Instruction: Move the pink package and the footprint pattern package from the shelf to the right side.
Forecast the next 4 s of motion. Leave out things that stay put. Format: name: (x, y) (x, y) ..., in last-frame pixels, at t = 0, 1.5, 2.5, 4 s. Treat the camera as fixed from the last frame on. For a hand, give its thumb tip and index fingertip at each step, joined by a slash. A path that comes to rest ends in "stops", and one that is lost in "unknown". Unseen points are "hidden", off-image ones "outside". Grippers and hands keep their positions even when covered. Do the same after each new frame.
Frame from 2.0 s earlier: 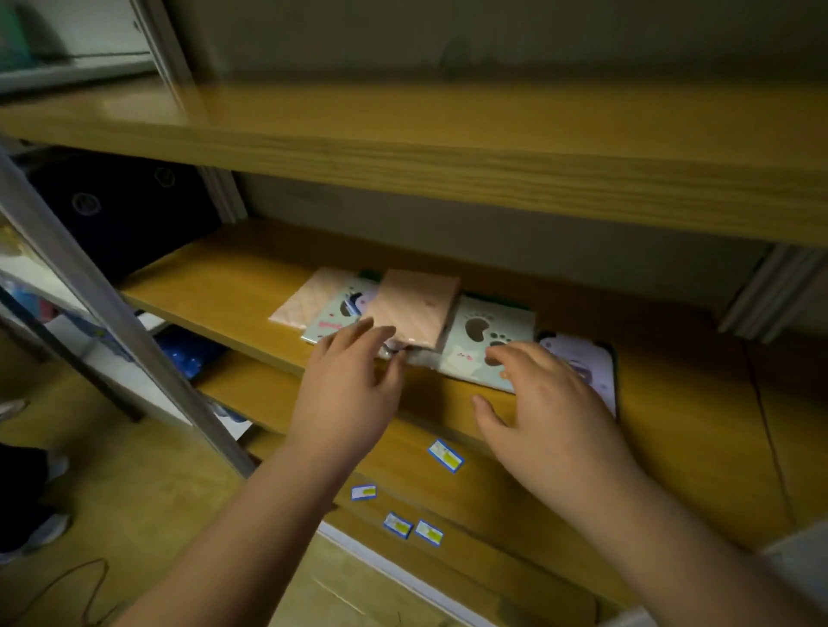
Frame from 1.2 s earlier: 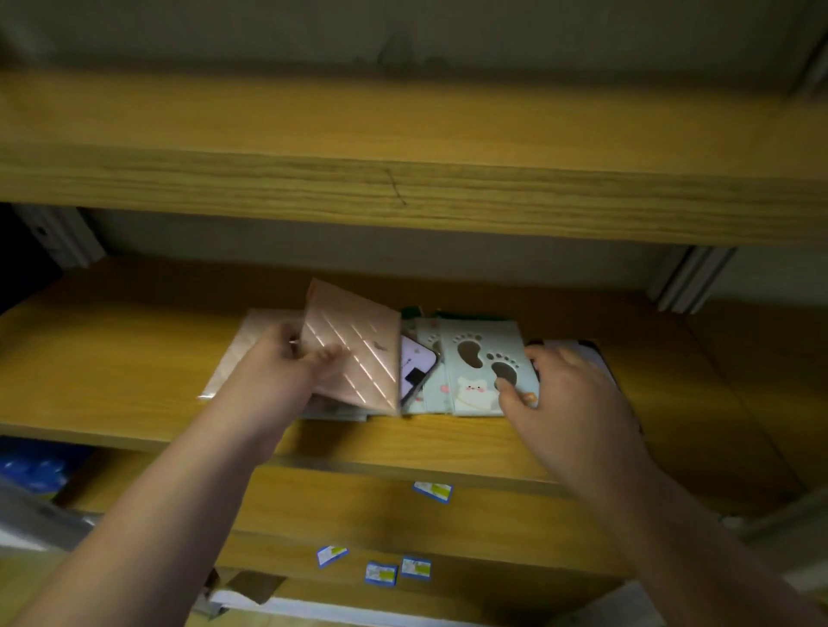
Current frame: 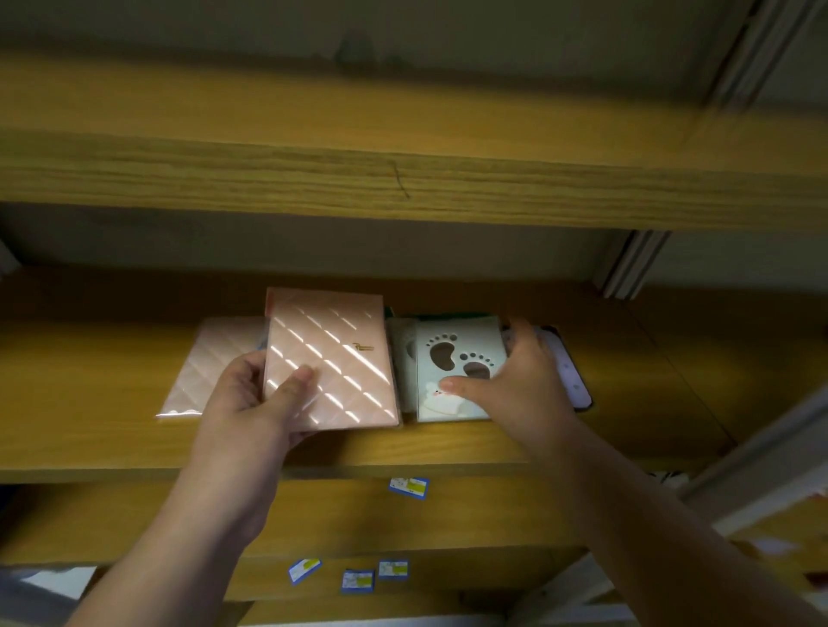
pink quilted package: (331, 359) outside outside outside
footprint package with white cat: (459, 367) outside outside outside
left hand: (306, 370)/(301, 353) outside outside outside
right hand: (437, 381)/(495, 321) outside outside outside

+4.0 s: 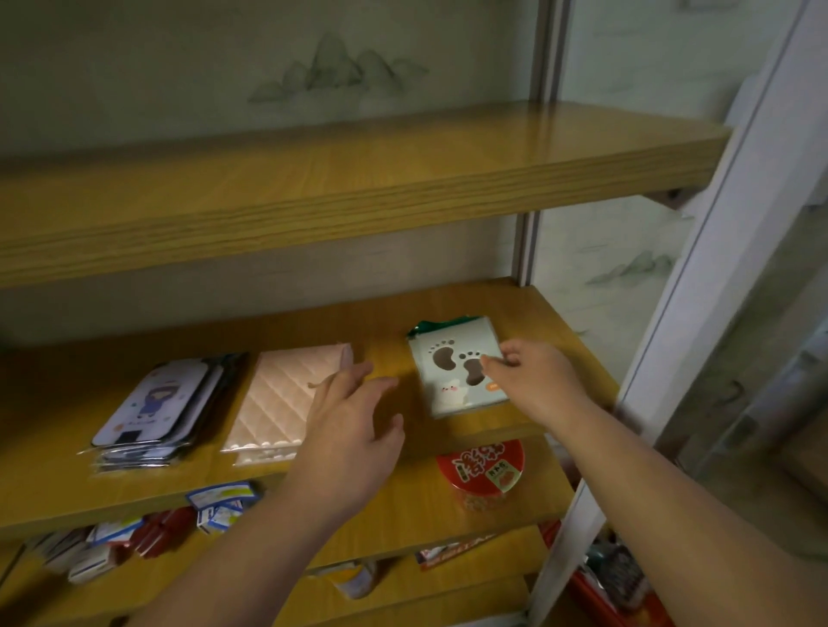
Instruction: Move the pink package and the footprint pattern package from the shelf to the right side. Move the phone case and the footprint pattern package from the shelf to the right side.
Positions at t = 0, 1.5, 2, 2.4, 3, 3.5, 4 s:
left hand: (401, 410)/(398, 370) outside outside outside outside outside outside
right hand: (484, 356)/(490, 356) outside outside outside outside outside outside

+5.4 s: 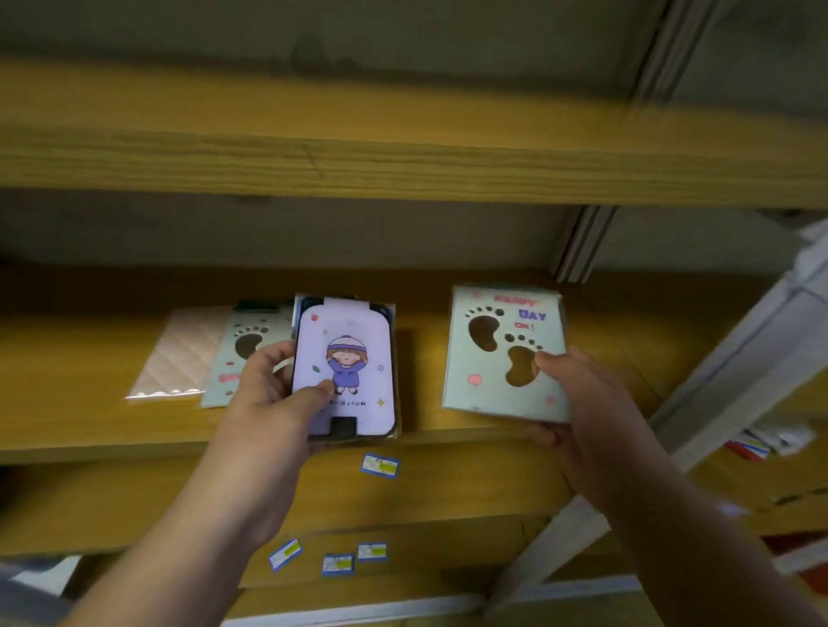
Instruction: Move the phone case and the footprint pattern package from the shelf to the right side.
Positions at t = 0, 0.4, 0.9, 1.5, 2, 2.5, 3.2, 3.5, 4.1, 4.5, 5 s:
purple cartoon phone case: (345, 368) (530, 452) outside outside outside outside outside stops
Happy Day footprint package: (506, 353) (709, 459) outside outside outside outside outside outside outside outside hidden
left hand: (328, 386)/(319, 346) (537, 482)/(519, 432) outside outside outside outside outside outside outside outside outside
right hand: (530, 362)/(522, 360) (800, 470)/(775, 462) outside outside outside outside outside outside outside outside outside

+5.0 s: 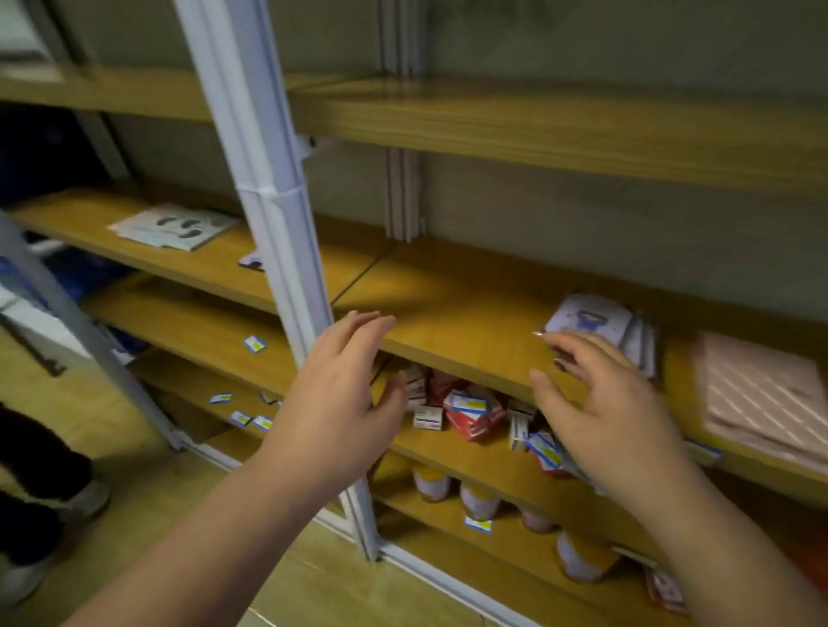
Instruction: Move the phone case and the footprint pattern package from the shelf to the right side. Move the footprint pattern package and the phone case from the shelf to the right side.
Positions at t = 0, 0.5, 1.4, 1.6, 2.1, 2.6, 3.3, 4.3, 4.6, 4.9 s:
footprint package with red bear: (192, 229) (192, 229) (192, 229) (192, 229) (192, 229) (178, 222) (185, 219) (101, 290) (232, 352) (421, 400)
purple cartoon phone case: (252, 260) (252, 260) (252, 260) (252, 260) (252, 260) (252, 260) (257, 259) (237, 335) (386, 432) (553, 506)
left hand: (403, 372)/(391, 310) (133, 355)/(129, 298) (138, 256)/(132, 228) (151, 246)/(143, 220) (194, 236)/(182, 205) (171, 218)/(174, 210) (178, 220)/(187, 213) (110, 305)/(123, 288) (235, 361)/(251, 341) (407, 403)/(422, 375)
right hand: (535, 372)/(538, 331) (253, 346)/(260, 305) (167, 261)/(180, 239) (172, 251)/(190, 232) (168, 240)/(191, 223) (239, 247)/(280, 241) (250, 266)/(286, 249) (265, 331)/(270, 310) (440, 440)/(409, 419) (607, 559)/(602, 508)

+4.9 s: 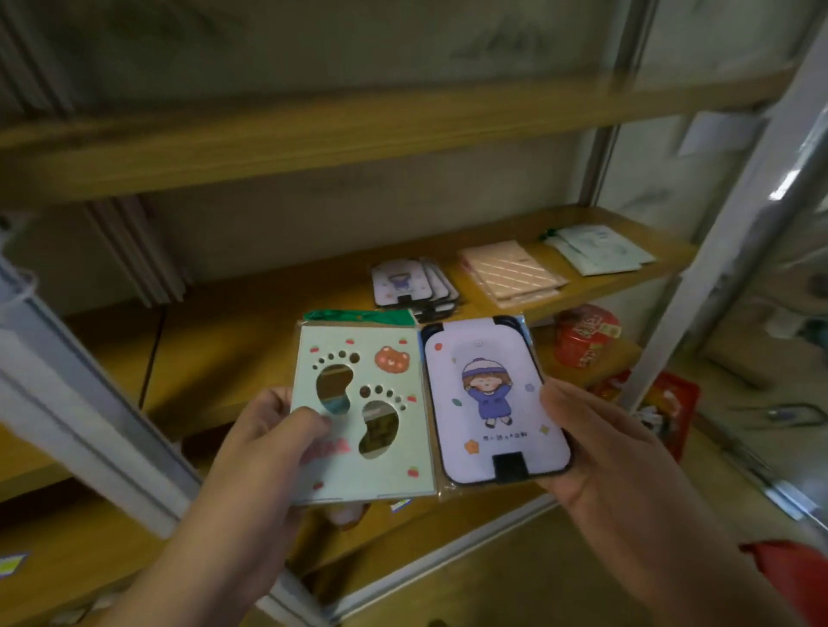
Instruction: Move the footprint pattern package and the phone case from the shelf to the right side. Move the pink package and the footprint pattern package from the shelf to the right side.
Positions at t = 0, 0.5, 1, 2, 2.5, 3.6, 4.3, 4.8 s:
footprint package with red bear: (361, 406) (368, 279) (359, 276) (588, 241) (597, 245) stops
purple cartoon phone case: (494, 399) (473, 264) (414, 280) stops
left hand: (341, 424)/(331, 394) (356, 285)/(348, 278) (337, 286)/(335, 276) (581, 232)/(565, 233) (595, 250)/(572, 231) (266, 443)/(212, 402) outside outside
right hand: (544, 397)/(512, 380) (498, 261)/(487, 260) (425, 270)/(437, 271) (698, 244)/(685, 215) (693, 241)/(669, 215) (380, 377)/(360, 330) outside outside

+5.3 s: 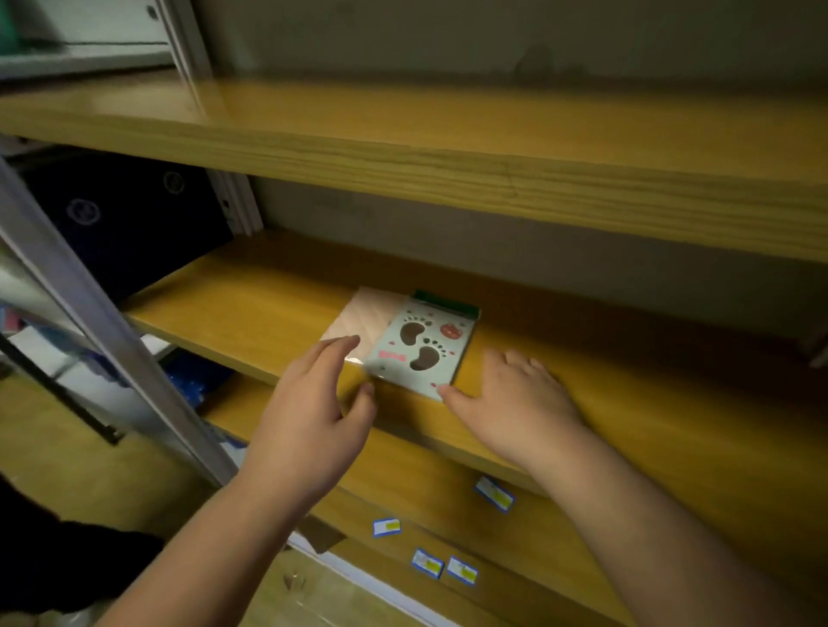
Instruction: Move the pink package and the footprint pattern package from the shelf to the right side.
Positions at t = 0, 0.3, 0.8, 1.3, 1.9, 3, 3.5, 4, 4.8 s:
footprint package with red bear: (423, 344) (423, 344) (436, 342) (490, 371) (577, 400) hidden hidden hidden hidden
pink quilted package: (364, 322) (364, 322) (364, 322) (364, 322) (423, 349) hidden hidden hidden hidden
left hand: (375, 382)/(358, 326) (350, 358)/(343, 306) (352, 346)/(353, 302) (387, 335)/(349, 291) (419, 352)/(387, 287) unknown
right hand: (439, 383)/(482, 362) (365, 334)/(450, 302) (398, 378)/(464, 319) (493, 359)/(492, 353) (598, 393)/(585, 379) unknown

